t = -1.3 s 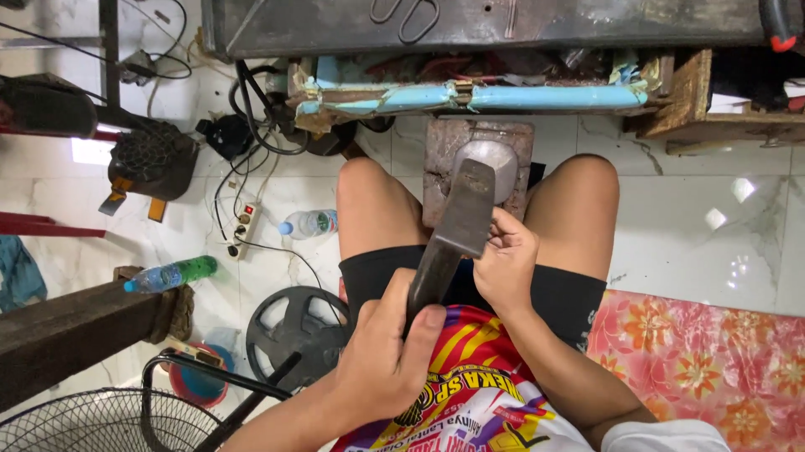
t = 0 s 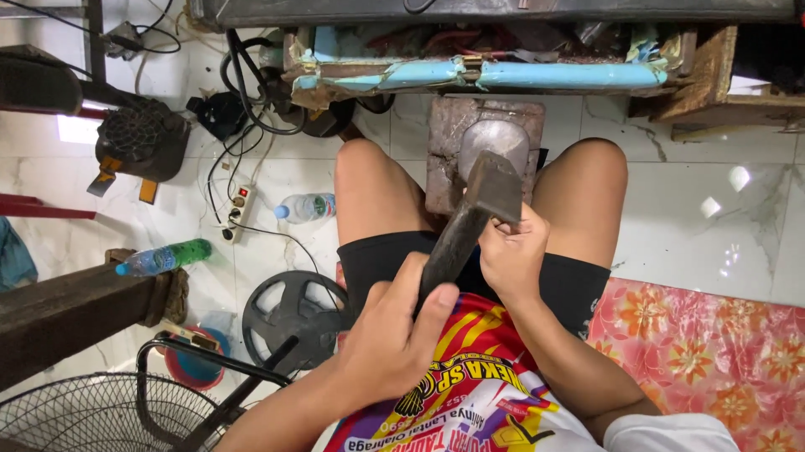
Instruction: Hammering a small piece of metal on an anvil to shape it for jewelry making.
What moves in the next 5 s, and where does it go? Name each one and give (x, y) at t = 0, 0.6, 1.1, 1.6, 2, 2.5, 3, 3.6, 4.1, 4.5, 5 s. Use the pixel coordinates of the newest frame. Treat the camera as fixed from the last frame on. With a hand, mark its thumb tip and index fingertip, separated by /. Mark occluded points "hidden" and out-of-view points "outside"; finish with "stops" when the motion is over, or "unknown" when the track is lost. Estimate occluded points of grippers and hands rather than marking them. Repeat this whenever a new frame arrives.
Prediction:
dark-handled metal hammer: (468, 221) (459, 222) (460, 217) (467, 225) (464, 214) (478, 241) (464, 213) (460, 216) (463, 225) (465, 226) (456, 219)
left hand: (446, 289)/(436, 297) (437, 301)/(429, 308) (448, 272)/(430, 294) (451, 287)/(444, 297) (448, 267)/(433, 289) (455, 306)/(450, 311) (448, 266)/(432, 289) (444, 270)/(430, 291) (444, 294)/(437, 304) (446, 291)/(432, 304) (440, 275)/(432, 297)
right hand: (478, 207)/(471, 205) (474, 209)/(467, 228) (476, 204)/(464, 214) (470, 211)/(474, 227) (475, 206)/(464, 212) (472, 218)/(467, 204) (478, 203)/(464, 210) (478, 203)/(468, 212) (480, 210)/(476, 229) (475, 209)/(463, 196) (479, 205)/(471, 221)

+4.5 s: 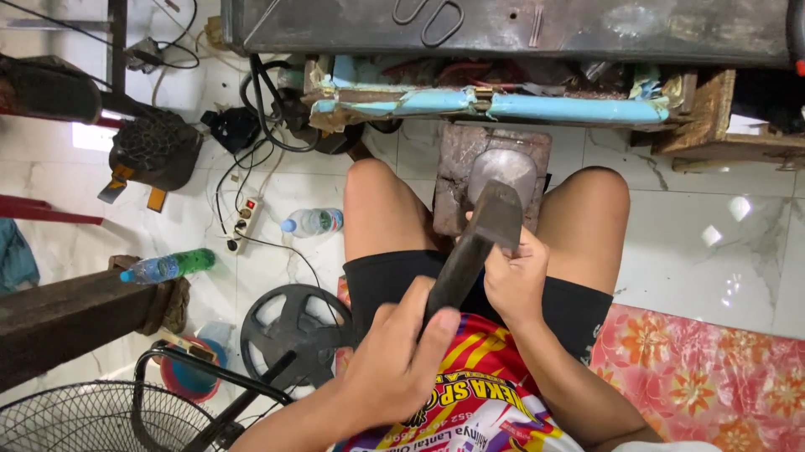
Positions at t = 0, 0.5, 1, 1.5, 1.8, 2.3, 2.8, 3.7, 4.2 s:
dark-handled metal hammer: (473, 249) (464, 241) (464, 260) (469, 257) (476, 251) (468, 239) (457, 246) (449, 237) (431, 240)
left hand: (452, 311)/(438, 324) (447, 295)/(437, 317) (435, 334)/(437, 331) (441, 335)/(439, 325) (449, 318)/(447, 316) (451, 289)/(437, 309) (436, 311)/(442, 309) (437, 285)/(437, 302) (422, 261)/(424, 273)
right hand: (481, 231)/(470, 218) (485, 227)/(477, 243) (481, 237)/(474, 234) (494, 242)/(512, 266) (480, 230)/(476, 217) (479, 226)/(477, 238) (477, 236)/(475, 238) (483, 227)/(473, 224) (520, 211)/(526, 211)

